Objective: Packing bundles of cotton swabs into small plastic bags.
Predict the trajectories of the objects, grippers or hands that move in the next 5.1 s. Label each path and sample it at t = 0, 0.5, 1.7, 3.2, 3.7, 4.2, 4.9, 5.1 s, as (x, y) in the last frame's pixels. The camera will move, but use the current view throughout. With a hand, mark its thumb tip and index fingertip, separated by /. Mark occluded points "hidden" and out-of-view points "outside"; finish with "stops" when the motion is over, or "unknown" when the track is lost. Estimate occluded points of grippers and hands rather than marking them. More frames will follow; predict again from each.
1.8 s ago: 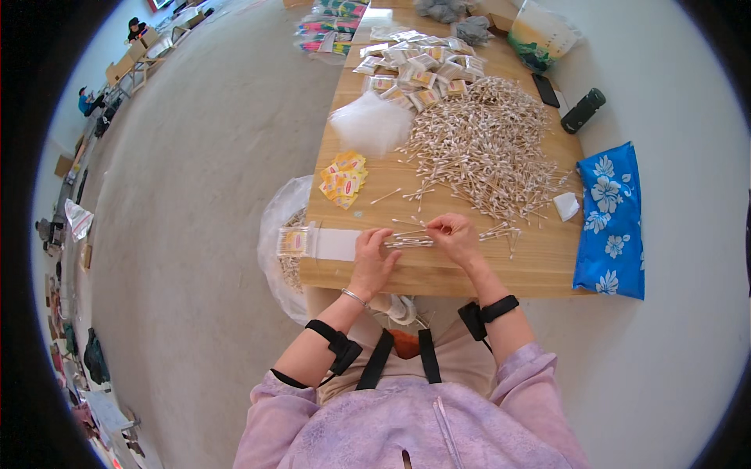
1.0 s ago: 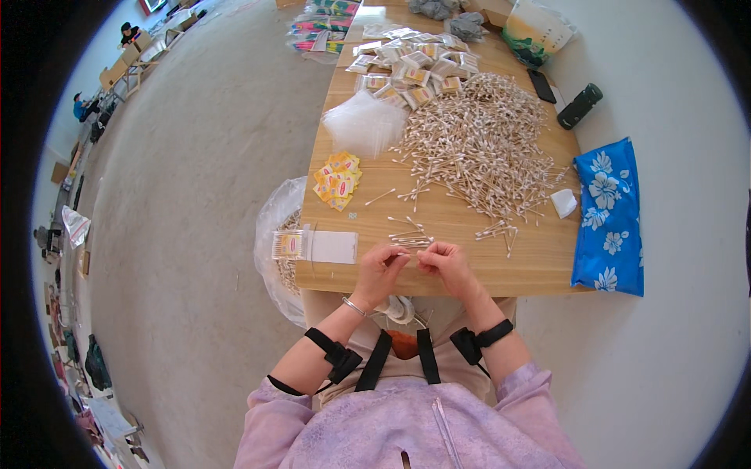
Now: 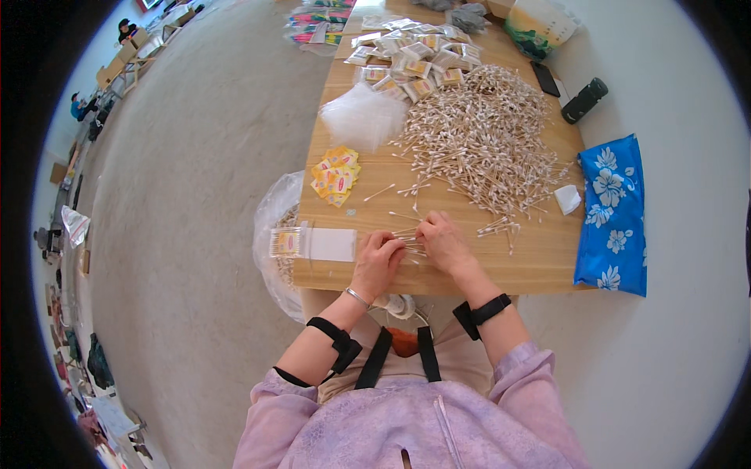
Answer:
bundle of cotton swabs: (410, 244) (410, 240) (414, 238) (404, 241) (402, 244) (406, 242) (403, 241) (394, 240)
left hand: (402, 253)/(401, 245) (402, 242)/(398, 230) (400, 240)/(402, 235) (406, 256)/(390, 210) (382, 205)/(380, 200) (399, 240)/(397, 218) (397, 245)/(384, 214) (386, 233)/(381, 212)
right hand: (423, 236)/(422, 235) (432, 225)/(430, 218) (409, 252)/(407, 255) (418, 227)/(417, 224) (430, 198)/(434, 197) (425, 223)/(421, 217) (431, 226)/(437, 208) (415, 223)/(420, 200)

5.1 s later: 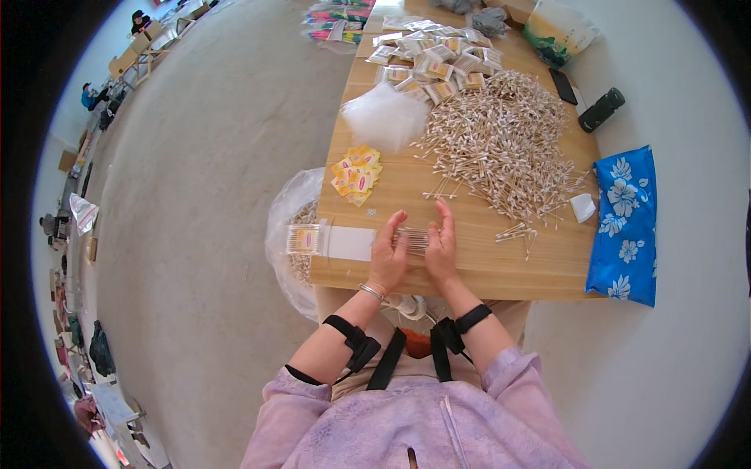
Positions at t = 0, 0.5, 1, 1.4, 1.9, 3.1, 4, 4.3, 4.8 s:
left hand: (404, 234)/(400, 212) (382, 225)/(389, 209) (372, 212)/(380, 198) (384, 220)/(394, 206) (379, 218)/(390, 205) (375, 220)/(388, 205) (412, 286)/(402, 251) (415, 285)/(403, 247) (417, 276)/(402, 241)
right hand: (434, 225)/(439, 203) (396, 266)/(415, 220) (420, 246)/(438, 213) (432, 225)/(441, 206) (429, 221)/(434, 200) (401, 263)/(419, 222) unknown

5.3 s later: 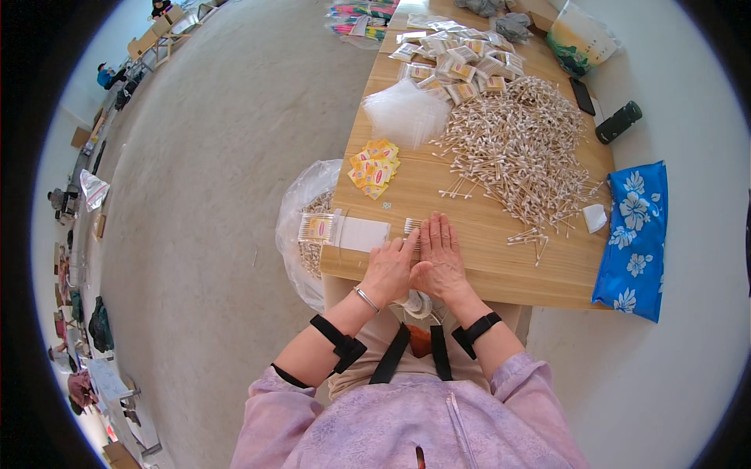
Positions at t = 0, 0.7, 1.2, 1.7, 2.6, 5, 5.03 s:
bundle of cotton swabs: (419, 232) (420, 233) (419, 235) (417, 242) (370, 235) (330, 229) (328, 229)
left hand: (429, 266)/(416, 232) (428, 260)/(415, 227) (410, 257)/(414, 222) (409, 248)/(409, 226) (350, 217)/(358, 203) (302, 209)/(323, 202) (301, 209)/(322, 203)
right hand: (413, 264)/(428, 220) (416, 262)/(429, 221) (409, 268)/(429, 221) (406, 274)/(429, 231) (359, 258)/(382, 223) (337, 224)/(356, 199) (333, 225)/(352, 200)

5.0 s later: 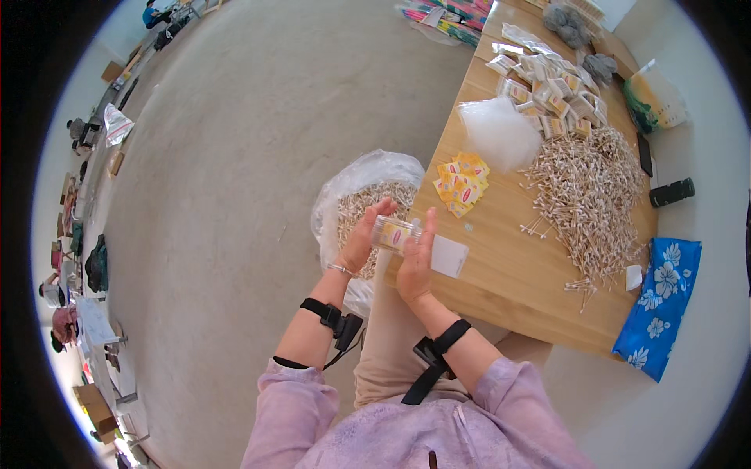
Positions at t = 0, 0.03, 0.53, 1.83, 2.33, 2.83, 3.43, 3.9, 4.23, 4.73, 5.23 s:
small bunch of cotton swabs: hidden hidden hidden (513, 245) (525, 238) (527, 241) (528, 232) (510, 235) (494, 245) (505, 248) (502, 257)
left hand: (370, 206)/(389, 200) (370, 206)/(388, 200) (379, 210)/(382, 202) (495, 237)/(505, 214) (500, 232)/(505, 218) (504, 256)/(509, 247) (496, 223)/(498, 218) (486, 259)/(488, 235) (465, 254)/(467, 243) (491, 264)/(490, 262) (493, 263)/(501, 242)
right hand: (411, 234)/(433, 210) (407, 234)/(429, 209) (400, 238)/(423, 209) (542, 242)/(557, 223) (539, 259)/(543, 253) (542, 256)/(546, 252) (547, 255)/(550, 250) (533, 250)/(536, 231) (513, 238)/(510, 234) (517, 245)/(518, 243) (511, 265)/(513, 248)

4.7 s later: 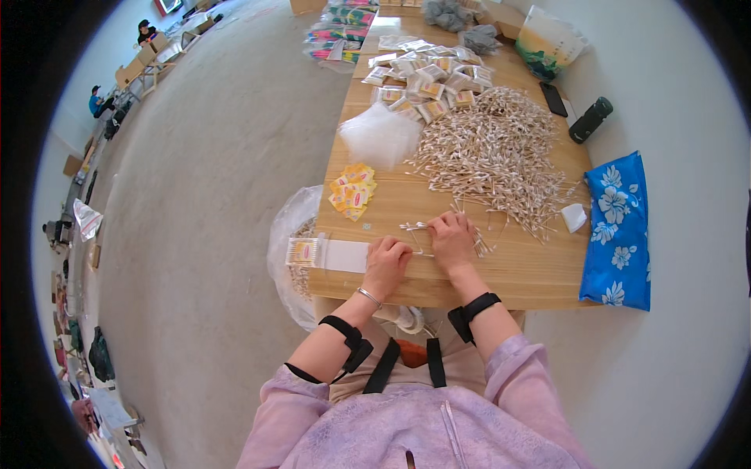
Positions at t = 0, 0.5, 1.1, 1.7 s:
small bunch of cotton swabs: (418, 236) (417, 244) (427, 253) (423, 253)
left hand: (408, 254)/(406, 252) (411, 252)/(409, 231) (415, 252)/(416, 247) (415, 252)/(416, 247)
right hand: (430, 229)/(431, 227) (429, 249)/(426, 233) (454, 234)/(454, 227) (434, 232)/(435, 223)

